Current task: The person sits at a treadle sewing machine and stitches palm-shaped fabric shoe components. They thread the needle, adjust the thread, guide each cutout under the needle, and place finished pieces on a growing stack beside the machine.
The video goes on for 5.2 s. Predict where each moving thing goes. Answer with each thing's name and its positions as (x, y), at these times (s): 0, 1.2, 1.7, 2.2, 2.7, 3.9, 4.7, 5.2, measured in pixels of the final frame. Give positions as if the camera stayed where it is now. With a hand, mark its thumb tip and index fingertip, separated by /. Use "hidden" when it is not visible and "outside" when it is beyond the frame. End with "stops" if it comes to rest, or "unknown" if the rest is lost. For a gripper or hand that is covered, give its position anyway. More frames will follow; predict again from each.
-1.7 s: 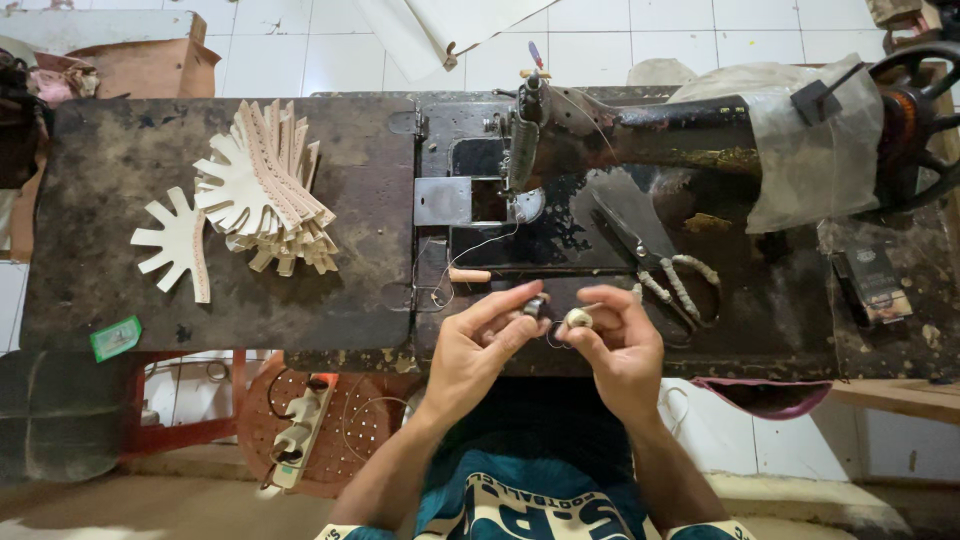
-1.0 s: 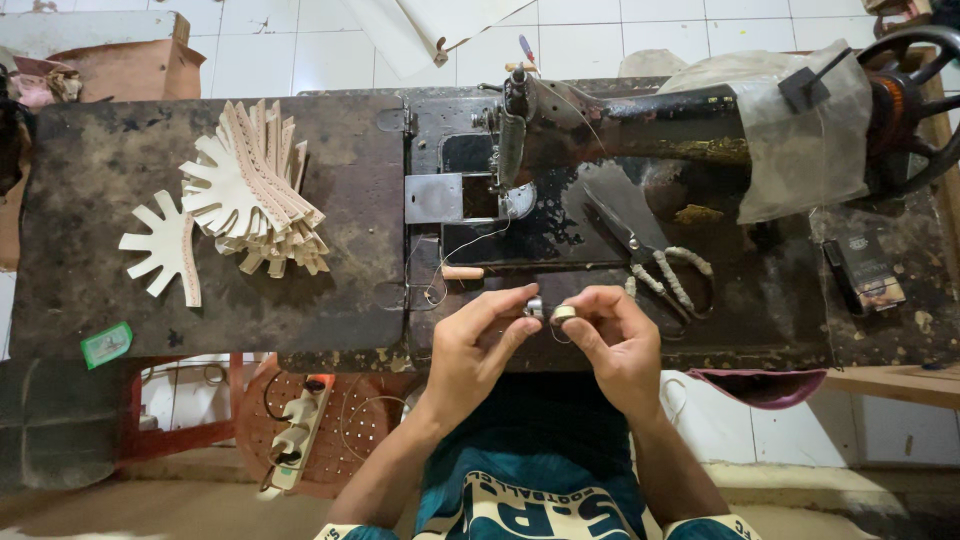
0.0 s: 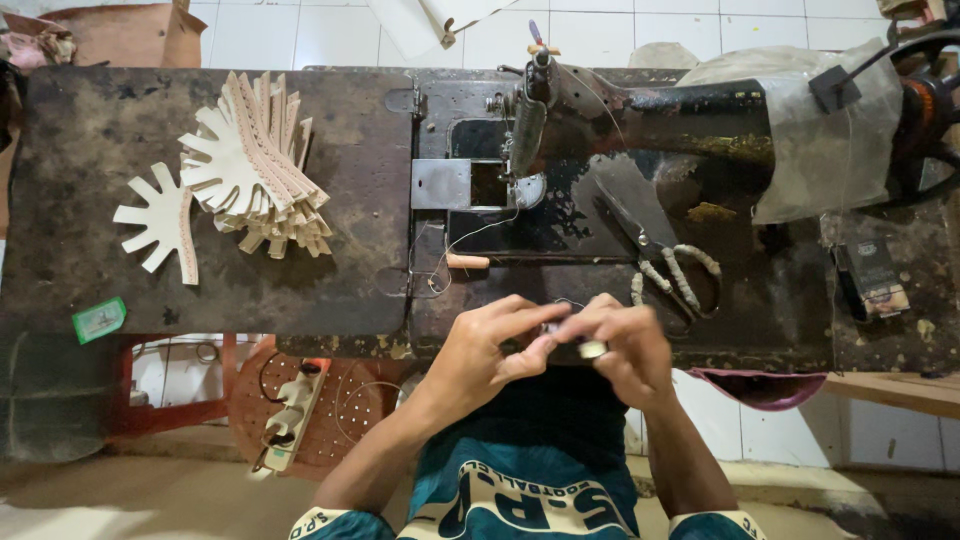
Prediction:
metal bobbin case: (550, 328) (560, 328) (560, 334) (553, 323) (558, 317) (556, 298) (541, 287) (533, 291)
bobbin of white thread: (591, 349) (579, 333) (576, 336) (573, 339) hidden (557, 318) (550, 295) hidden
left hand: (552, 342)/(561, 304) (566, 358)/(558, 315) (566, 365)/(553, 327) (553, 345)/(553, 301) (527, 330)/(557, 292) (534, 310)/(547, 283) (529, 297)/(539, 267) (523, 299)/(531, 267)
right hand: (594, 356)/(600, 331) (580, 342)/(584, 304) (577, 352)/(577, 328) (574, 346)/(573, 316) (554, 337)/(564, 294) (564, 319)/(564, 275) (555, 305)/(567, 279) (557, 305)/(569, 287)

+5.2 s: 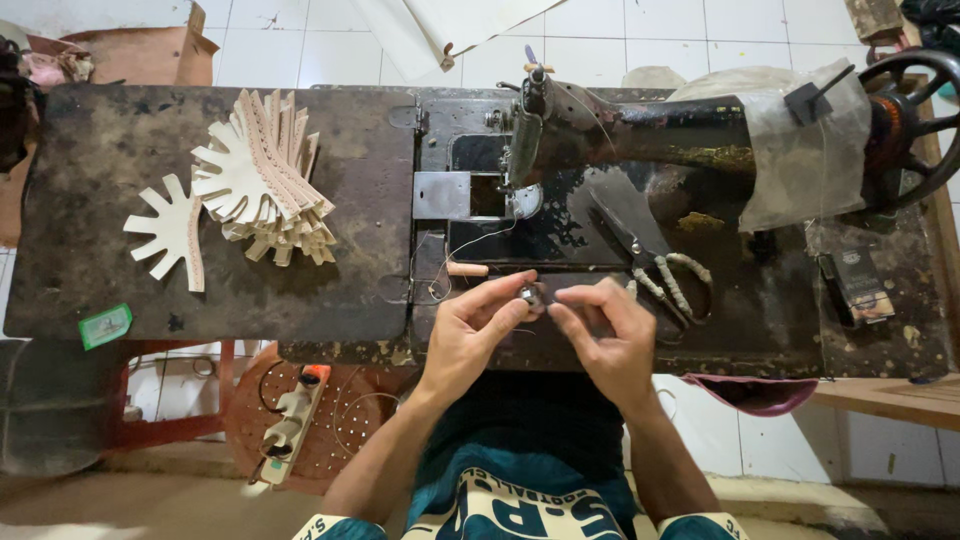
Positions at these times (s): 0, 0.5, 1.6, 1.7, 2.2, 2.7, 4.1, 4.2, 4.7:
metal bobbin case: (531, 299) (523, 293) (539, 303) (541, 303) (541, 306) (534, 295) (527, 316) (530, 317) (523, 323)
left hand: (522, 306)/(529, 275) (518, 314)/(518, 272) (529, 319)/(527, 292) (534, 318)/(534, 293) (535, 319)/(540, 289) (529, 312)/(533, 277) (528, 329)/(529, 306) (527, 332)/(526, 303) (523, 337)/(527, 312)
right hand: (555, 312)/(566, 294) (564, 297)/(582, 283) (549, 316)/(560, 292) (548, 317)/(558, 292) (550, 313)/(556, 299) (544, 319)/(558, 295) (540, 297)/(556, 293) (540, 295)/(557, 291) (569, 293)/(586, 290)

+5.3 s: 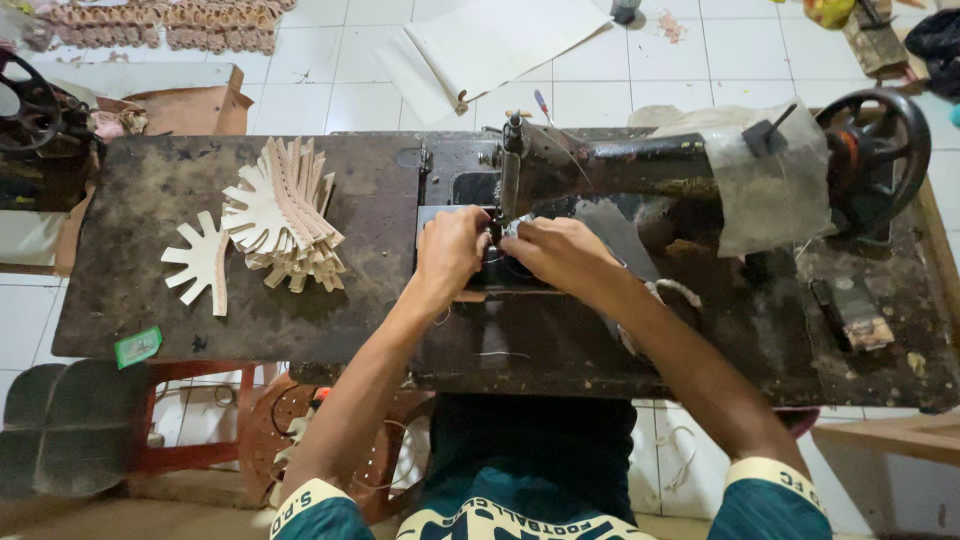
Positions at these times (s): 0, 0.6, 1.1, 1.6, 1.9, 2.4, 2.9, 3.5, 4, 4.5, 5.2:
sewing machine handwheel: (870, 162) (870, 162) (870, 162) (870, 162) (870, 162) (870, 162) (870, 162) (870, 162) (870, 162) (846, 113) (864, 161)
white sewing thread: (520, 251) (559, 237) (555, 237) (563, 237) (547, 248) (547, 256) (537, 276) (552, 267) (532, 279) (518, 282) (527, 283)
left hand: (490, 231)/(489, 219) (489, 228)/(482, 227) (496, 235)/(497, 236) (531, 274)/(540, 254) (515, 277)/(523, 266) (518, 294)/(534, 279) (547, 323)/(567, 316) (593, 370)/(625, 361) (523, 277)/(521, 247) (521, 339)/(547, 324) (611, 464)/(637, 455)
right hand: (518, 256)/(505, 244) (578, 207)/(567, 218) (567, 191)/(564, 208) (575, 293)/(566, 291) (849, 55)/(869, 24) (891, 210)/(943, 196) (836, 229)/(868, 226) (517, 233)/(530, 227) (556, 302)/(553, 297) (881, 96)/(894, 72) (566, 330)/(546, 302)

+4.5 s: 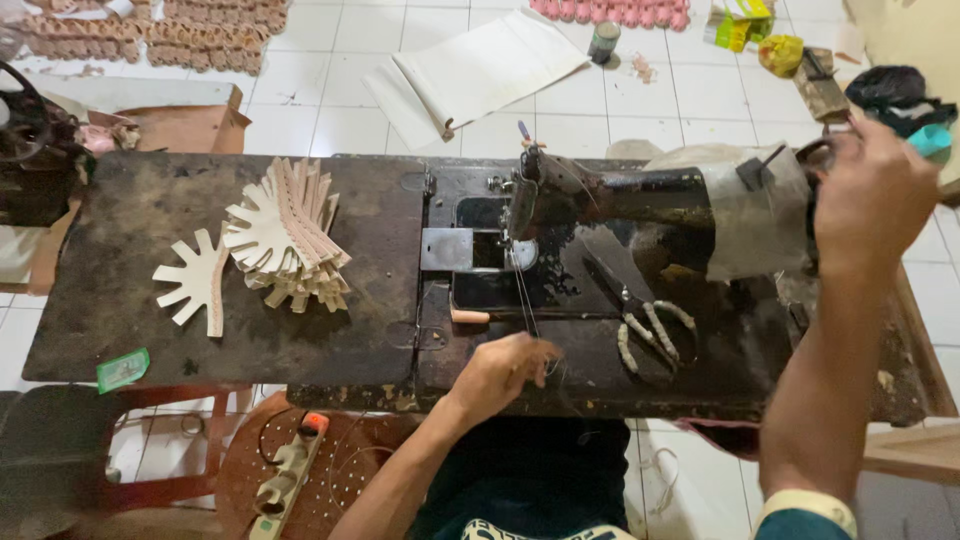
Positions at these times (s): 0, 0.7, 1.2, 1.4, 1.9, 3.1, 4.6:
sewing machine handwheel: (822, 158) (833, 202) stops
metal slide plate: (447, 249) (447, 249) (447, 249) (443, 245) (472, 242) stops
white sewing thread: (526, 305) (538, 305) (566, 284) (542, 290) (534, 289) (550, 270) (567, 267)
left hand: (526, 361)/(551, 346) (620, 484)/(646, 475) (434, 272)/(394, 240) (441, 268)/(404, 237) (496, 364)/(452, 322) (206, 270)/(190, 257) (276, 165)/(264, 160)
right hand: (852, 144)/(862, 124) (571, 352)/(550, 325) (639, 278)/(629, 288) (573, 311)/(565, 317) (542, 315)/(558, 313) (559, 309)/(577, 279) (601, 287)/(604, 277)

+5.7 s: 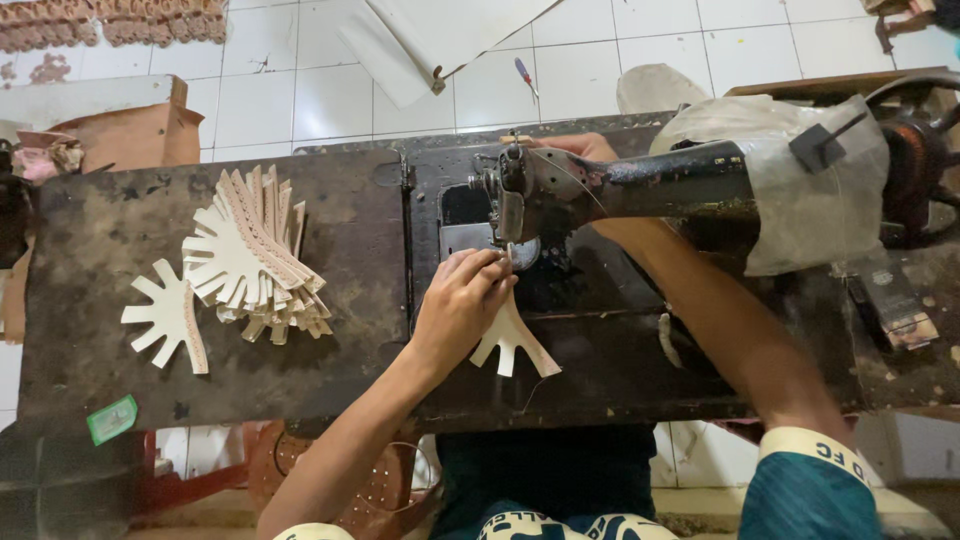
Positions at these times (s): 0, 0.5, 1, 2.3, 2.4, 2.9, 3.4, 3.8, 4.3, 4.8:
palm-shaped fabric cutout: (507, 327) (510, 325) (509, 327) (504, 300) (505, 299) (505, 301) (501, 297) (500, 296) (500, 284) (495, 274)
left hand: (511, 282)/(506, 267) (513, 280)/(505, 265) (516, 290)/(504, 262) (513, 303)/(505, 270) (513, 304)/(504, 272) (513, 307)/(504, 273) (511, 310)/(499, 277) (511, 308)/(503, 267) (508, 296)/(499, 262) (506, 286)/(480, 245)
right hand: (538, 158)/(524, 152) (555, 206)/(554, 185) (553, 204)/(550, 178) (539, 246)/(537, 241) (536, 243)/(539, 241) (531, 239)/(531, 227) (531, 240)/(533, 231) (529, 206)/(528, 183) (533, 197)/(536, 164) (520, 228)/(518, 199)

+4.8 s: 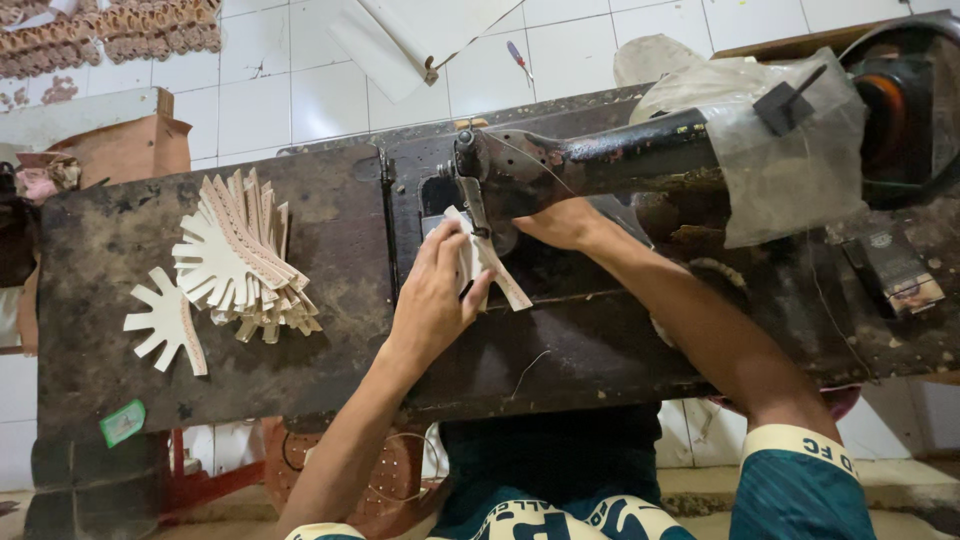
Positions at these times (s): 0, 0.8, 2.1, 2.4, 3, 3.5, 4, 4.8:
palm-shaped fabric cutout: (478, 260) (466, 253) (458, 333) (431, 305) (444, 306) (281, 476) (425, 430) (410, 428)
white sewing thread: hidden hidden (471, 273) (456, 259) (476, 254) (557, 231) (467, 294) (468, 301)
left hand: (491, 272)/(462, 232) (456, 245)/(429, 214) (448, 343)/(451, 321) (408, 299)/(401, 284) (430, 306)/(404, 274) (278, 440)/(280, 417) (408, 411)/(416, 411) (385, 406)/(396, 392)
right hand: (506, 212)/(503, 183) (497, 117)/(469, 101) (780, 124)/(786, 122) (482, 310)/(469, 277) (479, 307)/(472, 294) (615, 238)/(612, 240) (465, 400)/(456, 375) (508, 329)/(496, 342)

